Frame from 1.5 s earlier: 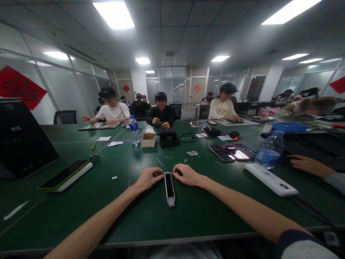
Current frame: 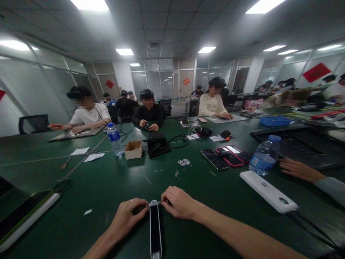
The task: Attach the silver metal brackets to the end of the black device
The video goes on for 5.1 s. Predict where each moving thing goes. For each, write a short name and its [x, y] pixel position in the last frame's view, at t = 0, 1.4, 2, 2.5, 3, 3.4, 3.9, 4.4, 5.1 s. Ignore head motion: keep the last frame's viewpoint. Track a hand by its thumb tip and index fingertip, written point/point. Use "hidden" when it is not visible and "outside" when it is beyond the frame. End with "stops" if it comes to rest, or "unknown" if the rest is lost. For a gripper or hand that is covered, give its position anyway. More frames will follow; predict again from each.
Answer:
left hand: [148, 208]/[149, 207] [149, 206]/[151, 201] [150, 205]/[152, 202] [148, 209]/[151, 198] [149, 202]/[152, 199] [145, 206]/[146, 202] [146, 208]/[148, 204] [150, 207]/[151, 203] [150, 207]/[151, 203]
right hand: [163, 205]/[162, 203] [181, 173]/[181, 173] [174, 182]/[174, 183] [164, 194]/[161, 192] [153, 198]/[153, 199] [159, 197]/[159, 196] [165, 203]/[164, 201] stops

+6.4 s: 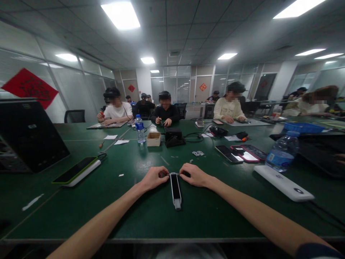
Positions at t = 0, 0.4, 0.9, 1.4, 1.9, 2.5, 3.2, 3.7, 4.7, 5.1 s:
silver metal bracket: [196, 154] [196, 154] [196, 154] [196, 154] [195, 154] [179, 152] [161, 169] [164, 175] [169, 175] [169, 178]
silver metal bracket: [201, 153] [201, 153] [201, 153] [201, 153] [199, 153] [182, 153] [183, 165] [184, 174] stops
left hand: [169, 178]/[169, 176] [167, 177]/[168, 176] [168, 176]/[172, 175] [170, 177]/[174, 172] [169, 178]/[169, 176] [171, 171]/[169, 171] [165, 171]/[164, 165] [165, 176]/[166, 172] [169, 176]/[169, 173] [169, 175]/[169, 176]
right hand: [181, 176]/[181, 176] [181, 176]/[180, 177] [180, 176]/[180, 176] [184, 170]/[185, 169] [198, 153]/[199, 153] [182, 151]/[184, 154] [182, 165]/[183, 167] [183, 172]/[182, 174] [182, 174]/[181, 173] [181, 173]/[180, 173]

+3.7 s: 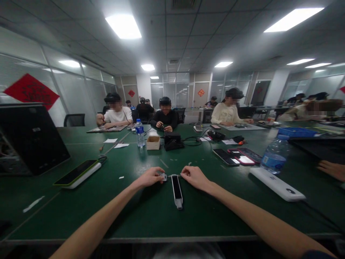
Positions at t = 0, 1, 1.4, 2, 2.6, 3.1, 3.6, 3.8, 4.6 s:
right hand: [182, 174]/[181, 175] [181, 175]/[180, 175] [180, 174]/[179, 174] [179, 175]/[180, 175] [219, 151]/[220, 151] [230, 150]/[227, 156] [229, 150]/[227, 158] [230, 150]/[227, 157] [233, 150]/[229, 154]

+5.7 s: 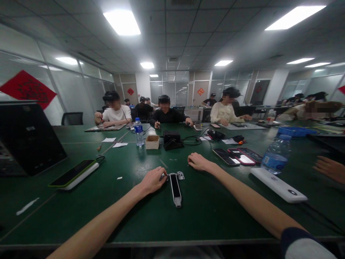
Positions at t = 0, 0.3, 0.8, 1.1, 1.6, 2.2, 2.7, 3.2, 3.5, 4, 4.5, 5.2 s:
right hand: [189, 164]/[190, 164] [192, 165]/[191, 165] [189, 165]/[188, 166] [178, 165]/[177, 167] [167, 169]/[167, 169] [179, 172]/[179, 172] [180, 176]/[179, 175] stops

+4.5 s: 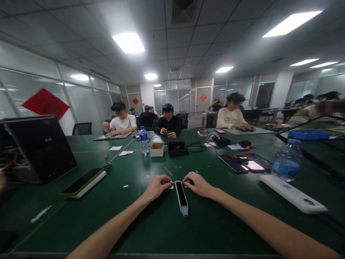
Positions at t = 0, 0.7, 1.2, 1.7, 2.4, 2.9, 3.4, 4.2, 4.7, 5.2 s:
right hand: [185, 183]/[184, 183] [185, 184]/[184, 184] [186, 182]/[185, 182] [209, 165]/[207, 162] [199, 168]/[198, 170] [187, 179]/[185, 180] [185, 183]/[183, 183] [184, 182]/[184, 183] [197, 172]/[195, 170] [200, 174]/[200, 174]

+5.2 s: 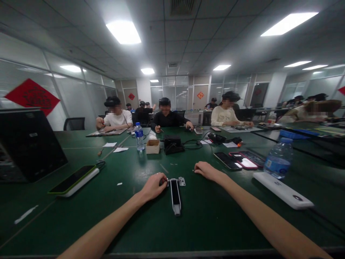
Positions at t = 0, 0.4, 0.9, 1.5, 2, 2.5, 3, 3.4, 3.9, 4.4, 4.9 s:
right hand: [195, 173]/[195, 173] [192, 175]/[191, 175] [180, 180]/[179, 180] [182, 183]/[180, 181] [182, 181]/[180, 181] [181, 179]/[180, 181] [181, 180]/[180, 181] [181, 180]/[180, 182] [181, 180]/[180, 182] [181, 179]/[180, 181] [184, 177]/[182, 175]

